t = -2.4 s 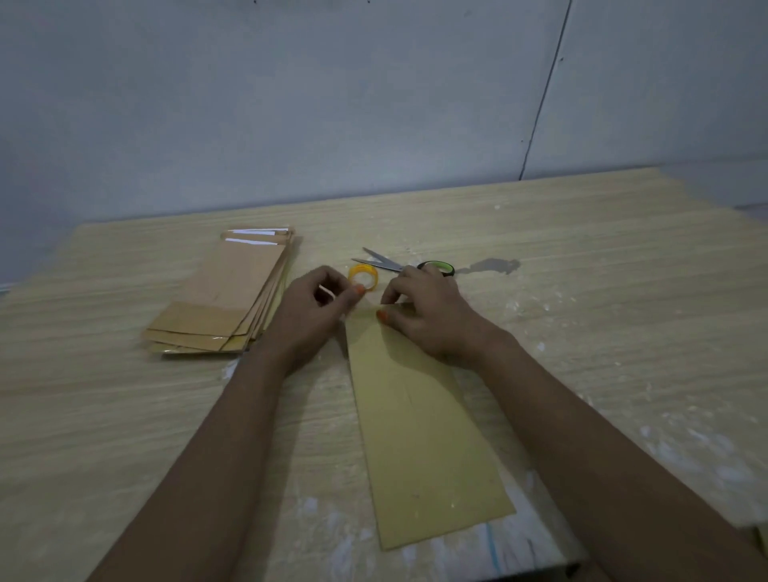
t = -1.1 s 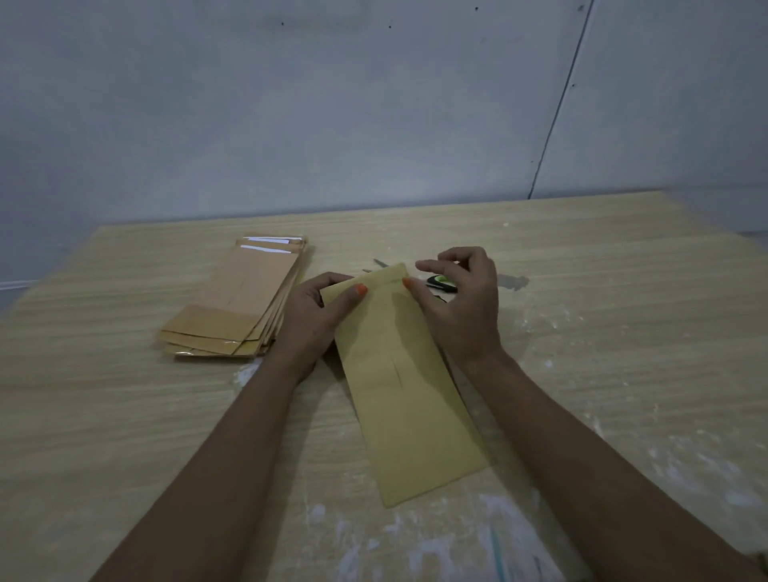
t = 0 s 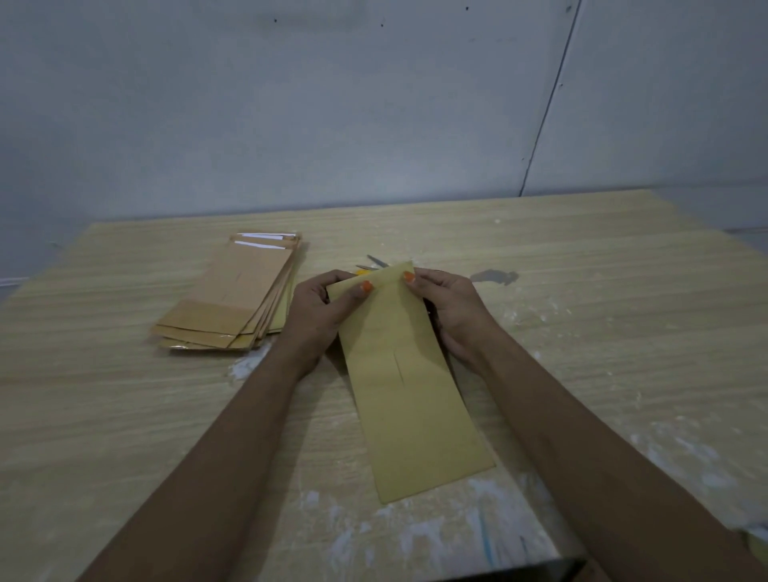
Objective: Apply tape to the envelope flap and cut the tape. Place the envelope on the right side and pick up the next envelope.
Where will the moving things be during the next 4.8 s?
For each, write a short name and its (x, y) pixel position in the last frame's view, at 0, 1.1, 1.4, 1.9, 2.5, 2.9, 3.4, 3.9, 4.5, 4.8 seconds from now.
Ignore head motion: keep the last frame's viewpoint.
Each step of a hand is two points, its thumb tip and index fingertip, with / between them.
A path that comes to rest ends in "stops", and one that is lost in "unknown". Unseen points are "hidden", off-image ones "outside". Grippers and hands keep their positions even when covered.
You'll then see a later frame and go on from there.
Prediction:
yellow-green envelope: (402, 372) (401, 379) (411, 363) (435, 322) (492, 267) (495, 250) (490, 246) (485, 245) (489, 252) (489, 252)
left hand: (368, 286)/(365, 288) (368, 288)/(367, 266) (363, 280)/(365, 264) (393, 272)/(397, 264) (446, 238)/(434, 231) (444, 311)/(451, 297) (456, 317)/(449, 296) (430, 299)/(438, 281) (277, 297)/(263, 279) (265, 306)/(247, 288)
right hand: (404, 279)/(392, 277) (416, 276)/(401, 253) (412, 280)/(412, 253) (440, 262)/(474, 244) (452, 290)/(509, 255) (460, 254)/(503, 242) (475, 267)/(473, 260) (474, 265)/(473, 253) (381, 312)/(381, 320) (371, 329)/(370, 332)

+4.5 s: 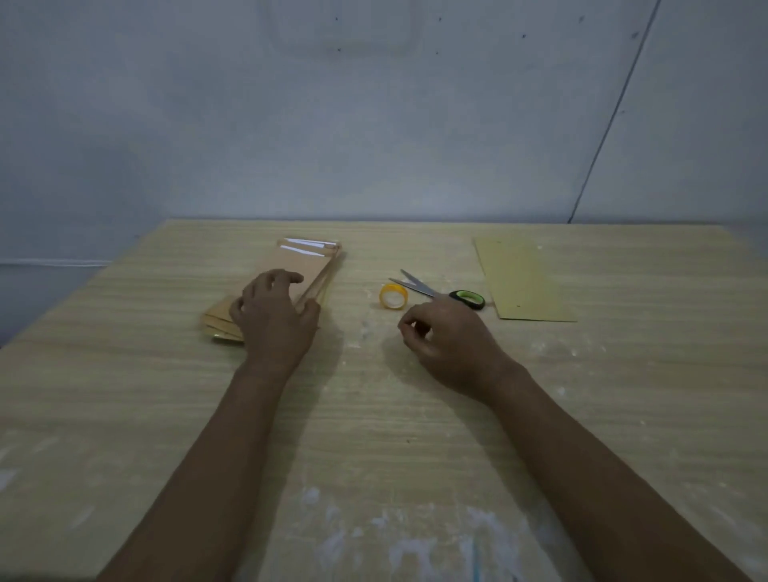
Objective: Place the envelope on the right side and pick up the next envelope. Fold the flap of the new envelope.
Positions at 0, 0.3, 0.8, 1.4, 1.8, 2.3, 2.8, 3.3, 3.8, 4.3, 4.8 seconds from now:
brown envelope: (281, 271) (278, 283) (320, 264) (367, 263) (380, 256) (418, 282) (483, 271) (462, 295) (430, 344) (419, 355) (416, 371)
left hand: (309, 301)/(299, 283) (298, 307)/(285, 290) (300, 275)/(304, 272) (298, 267)/(304, 266) (315, 266)/(322, 264) (451, 342)/(437, 306) (404, 348)/(405, 317) (407, 320)/(400, 292) (387, 314)/(386, 279) (385, 288)/(390, 296) (388, 286)/(398, 311)
right hand: (404, 326)/(403, 334) (392, 342)/(391, 344) (387, 330)/(378, 292) (381, 333)/(398, 257) (388, 314)/(423, 246) (451, 286)/(443, 270) (503, 287)/(498, 273) (487, 289)/(478, 278) (450, 322)/(447, 294) (433, 325)/(428, 290) (424, 314)/(422, 295)

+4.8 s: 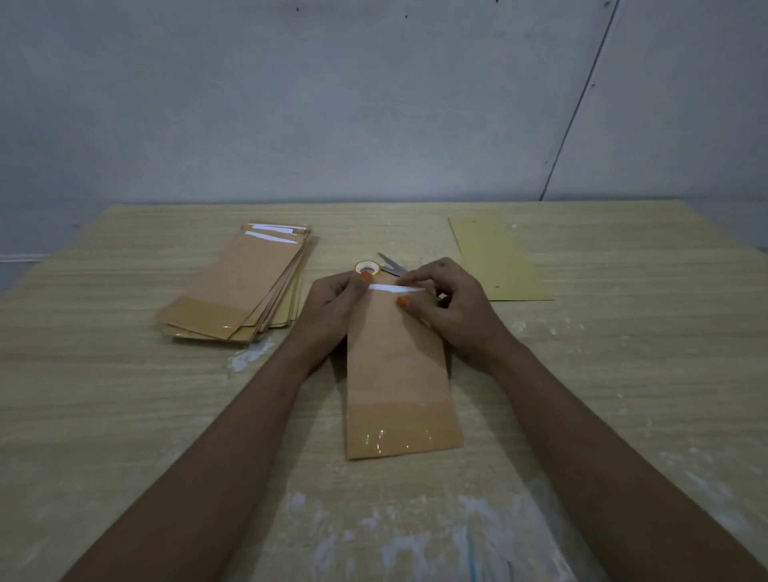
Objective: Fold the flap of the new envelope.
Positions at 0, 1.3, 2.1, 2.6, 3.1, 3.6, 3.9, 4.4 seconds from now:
brown envelope: (398, 360) (403, 355) (410, 360) (411, 363) (407, 370) (408, 365) (409, 363) (413, 373)
left hand: (365, 273)/(377, 298) (382, 290)/(391, 282) (384, 297)/(379, 297) (384, 299)/(383, 295) (383, 295)/(381, 303) (382, 295)/(376, 266) (381, 292)/(378, 275) (376, 271)/(390, 288)
right hand: (404, 300)/(402, 280) (406, 291)/(417, 288) (399, 299)/(408, 287) (408, 297)/(418, 294) (405, 298)/(414, 303) (406, 297)/(419, 292) (406, 291)/(417, 262) (405, 301)/(403, 294)

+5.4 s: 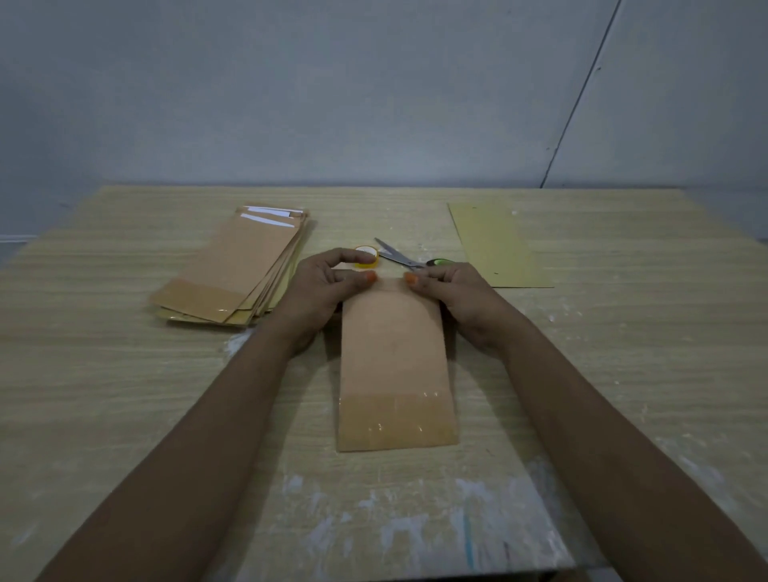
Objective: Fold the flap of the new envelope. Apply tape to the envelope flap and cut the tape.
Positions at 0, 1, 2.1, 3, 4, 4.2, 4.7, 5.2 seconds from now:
brown envelope: (394, 359) (382, 348) (390, 364) stops
small yellow tape roll: (366, 257) (366, 257) (385, 250) (390, 255) (399, 259) (402, 263) (401, 271) (391, 281)
left hand: (373, 279)/(374, 264) (352, 279)/(360, 278) (375, 257)/(376, 259) (372, 256)/(386, 265) (389, 259)/(390, 267) (394, 265)/(392, 270) (399, 266)/(393, 274) (400, 277)/(388, 289)
right hand: (406, 281)/(402, 296) (421, 282)/(418, 274) (421, 264)/(415, 256) (406, 263)/(395, 250) (425, 252)/(415, 253) (420, 249)/(419, 262) (419, 263)/(420, 271) (418, 280)/(419, 295)

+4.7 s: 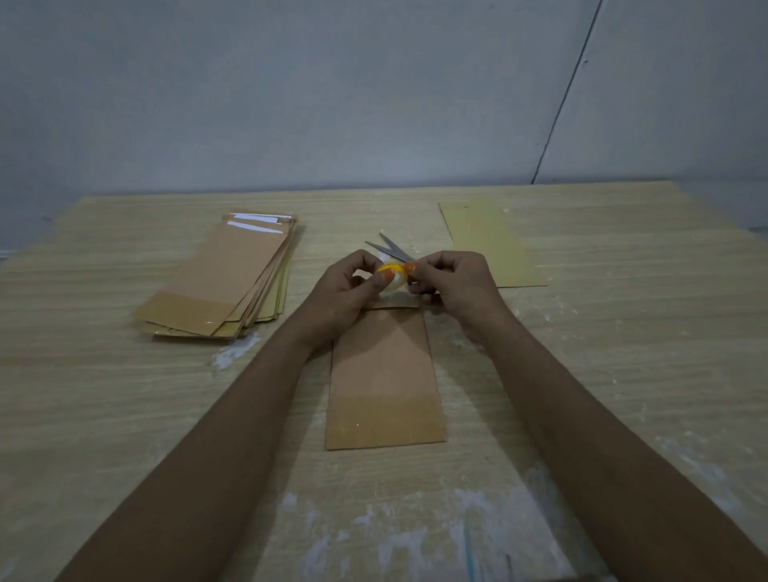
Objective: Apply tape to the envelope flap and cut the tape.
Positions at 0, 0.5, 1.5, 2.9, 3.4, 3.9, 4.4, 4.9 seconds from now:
small yellow tape roll: (391, 276) (381, 286) (378, 292) (383, 293) (379, 296) (352, 293) (339, 294) (342, 295)
left hand: (389, 271)/(384, 279) (392, 281)/(380, 294) (400, 297)/(373, 306) (399, 301)/(376, 305) (386, 284)/(380, 302) (377, 286)/(360, 303) (365, 299)/(335, 305) (363, 303)/(338, 305)
right hand: (410, 266)/(412, 274) (410, 283)/(412, 299) (424, 302)/(448, 287) (413, 327)/(408, 294) (397, 331)/(406, 305) (398, 334)/(407, 293) (394, 334)/(405, 300) (374, 334)/(383, 296)

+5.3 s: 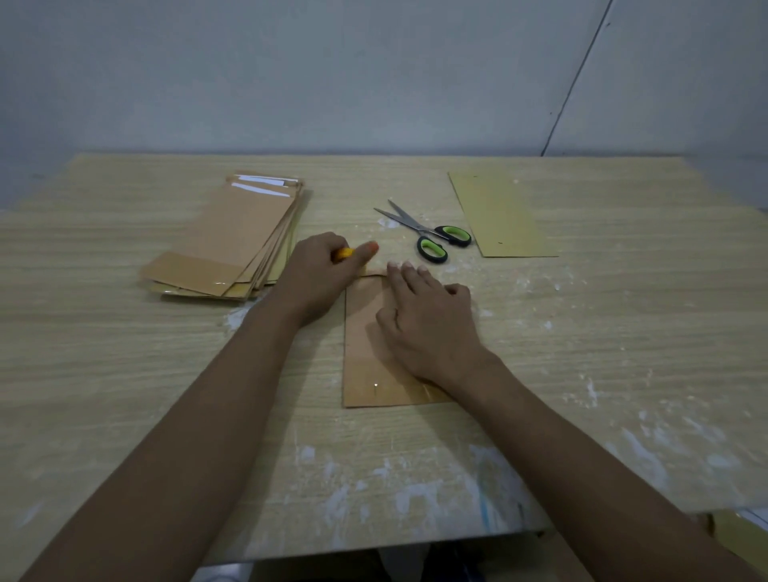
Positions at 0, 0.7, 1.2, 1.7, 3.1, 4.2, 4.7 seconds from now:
small yellow tape roll: (344, 256) (334, 258) (333, 260) (325, 257) (319, 255) (325, 259) (325, 259)
scissors with black and green handles: (422, 230) (422, 230) (422, 230) (422, 230) (422, 230) (414, 264) (391, 304)
left hand: (372, 242)/(341, 271) (357, 256)/(328, 269) (348, 242)/(322, 273) (352, 250)/(323, 268) (346, 249)/(313, 272) (328, 263)/(324, 243) (327, 258)/(326, 248)
right hand: (384, 298)/(392, 258) (376, 299)/(376, 257) (374, 300)/(369, 260) (376, 295)/(369, 257) (389, 269)/(392, 244) (415, 276)/(449, 279) (387, 317)/(421, 314)

